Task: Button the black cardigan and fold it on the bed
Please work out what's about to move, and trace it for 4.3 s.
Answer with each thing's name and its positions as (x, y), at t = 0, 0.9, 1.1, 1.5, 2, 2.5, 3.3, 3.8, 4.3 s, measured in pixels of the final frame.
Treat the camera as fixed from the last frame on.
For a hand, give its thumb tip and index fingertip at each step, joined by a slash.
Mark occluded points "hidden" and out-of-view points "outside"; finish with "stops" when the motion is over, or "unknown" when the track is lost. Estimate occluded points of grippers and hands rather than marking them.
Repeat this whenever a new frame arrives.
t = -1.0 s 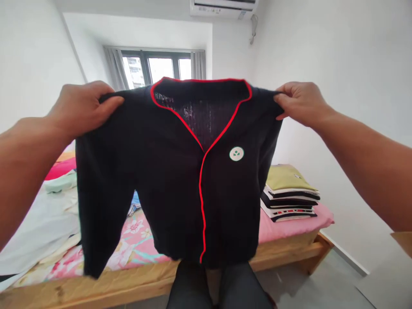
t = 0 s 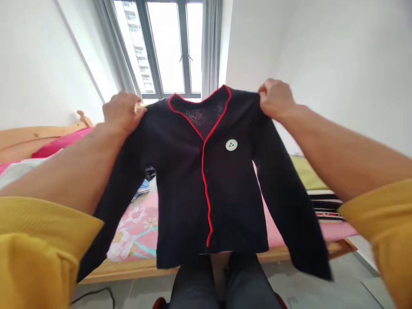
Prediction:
black cardigan with red trim: (207, 176) (209, 204) stops
right hand: (260, 88)/(265, 95) (228, 240)/(220, 233) (224, 244)/(219, 231) (229, 240)/(221, 236) (267, 236)/(259, 230) (268, 238)/(260, 230) (267, 237)/(259, 226) (272, 237)/(267, 234) (256, 214)/(257, 215)

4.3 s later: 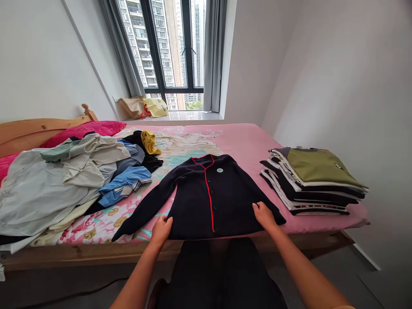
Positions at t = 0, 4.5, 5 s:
black cardigan with red trim: (210, 195) (217, 156) (217, 196)
left hand: (171, 217)/(172, 220) (162, 185)/(167, 181) (162, 228)/(172, 218)

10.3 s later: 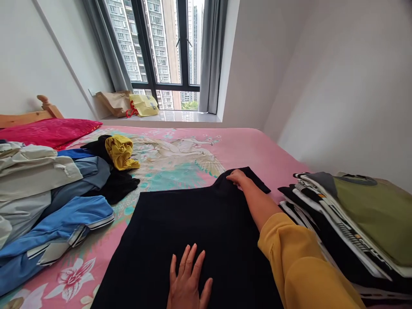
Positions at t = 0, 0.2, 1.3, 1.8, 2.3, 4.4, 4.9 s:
black cardigan with red trim: (196, 245) (192, 246) (202, 252) (210, 227) (204, 236) outside outside
left hand: (203, 274)/(205, 250) (204, 274)/(205, 250) (203, 279)/(206, 252) (198, 273)/(203, 255) (204, 277)/(207, 256) outside outside
right hand: (226, 172)/(230, 175) (227, 173)/(229, 168) (248, 191)/(248, 184) (145, 198)/(149, 191) (136, 205)/(143, 190) outside unknown

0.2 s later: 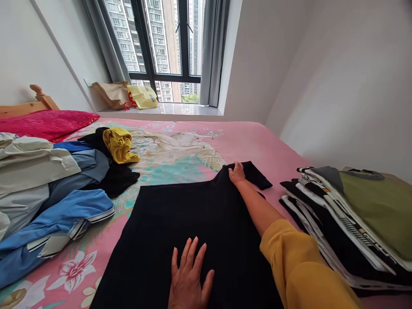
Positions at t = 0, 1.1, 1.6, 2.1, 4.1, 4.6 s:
black cardigan with red trim: (193, 240) (203, 245) (211, 221) (205, 230) outside outside
left hand: (205, 268)/(206, 244) (205, 272)/(207, 246) (198, 266)/(204, 248) (205, 270)/(208, 250) outside outside
right hand: (229, 168)/(231, 163) (250, 186)/(250, 180) (145, 192)/(149, 185) (136, 199)/(143, 184) outside unknown

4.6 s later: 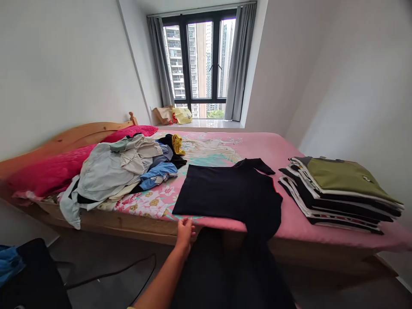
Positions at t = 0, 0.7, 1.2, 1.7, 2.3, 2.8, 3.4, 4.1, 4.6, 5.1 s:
black cardigan with red trim: (227, 190) (226, 191) (226, 190) (224, 184) (224, 181) (228, 181) (228, 182) (227, 182) (222, 181) (224, 180)
left hand: (192, 218)/(189, 217) (181, 211)/(184, 204) (178, 210)/(183, 203) (179, 199)/(181, 198) (188, 184)/(188, 186) (187, 184)/(186, 187) stops

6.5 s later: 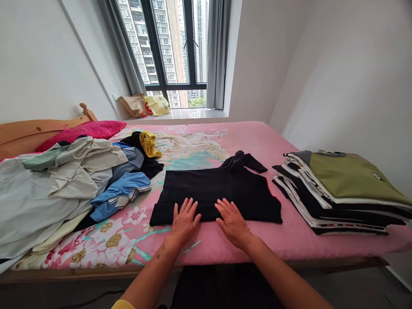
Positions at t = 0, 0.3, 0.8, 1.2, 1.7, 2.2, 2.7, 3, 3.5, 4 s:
black cardigan with red trim: (216, 194) (213, 193) (214, 194) (214, 193) (216, 192) (219, 193) (216, 193) (219, 216) (218, 218) (219, 221)
left hand: (197, 216)/(198, 205) (204, 224)/(200, 208) (217, 218)/(217, 205) (246, 213)/(245, 198) (248, 217)/(245, 199) (204, 223)/(210, 208) (168, 217)/(177, 208) (156, 247)/(172, 232) (190, 241)/(187, 223) (214, 250)/(214, 230)
right hand: (221, 220)/(217, 207) (219, 227)/(220, 209) (283, 222)/(281, 212) (285, 222)/(280, 211) (286, 220)/(283, 218) (272, 223)/(258, 210) (272, 212)/(260, 205) (294, 247)/(273, 230) (246, 232)/(247, 216) (222, 241)/(225, 222)

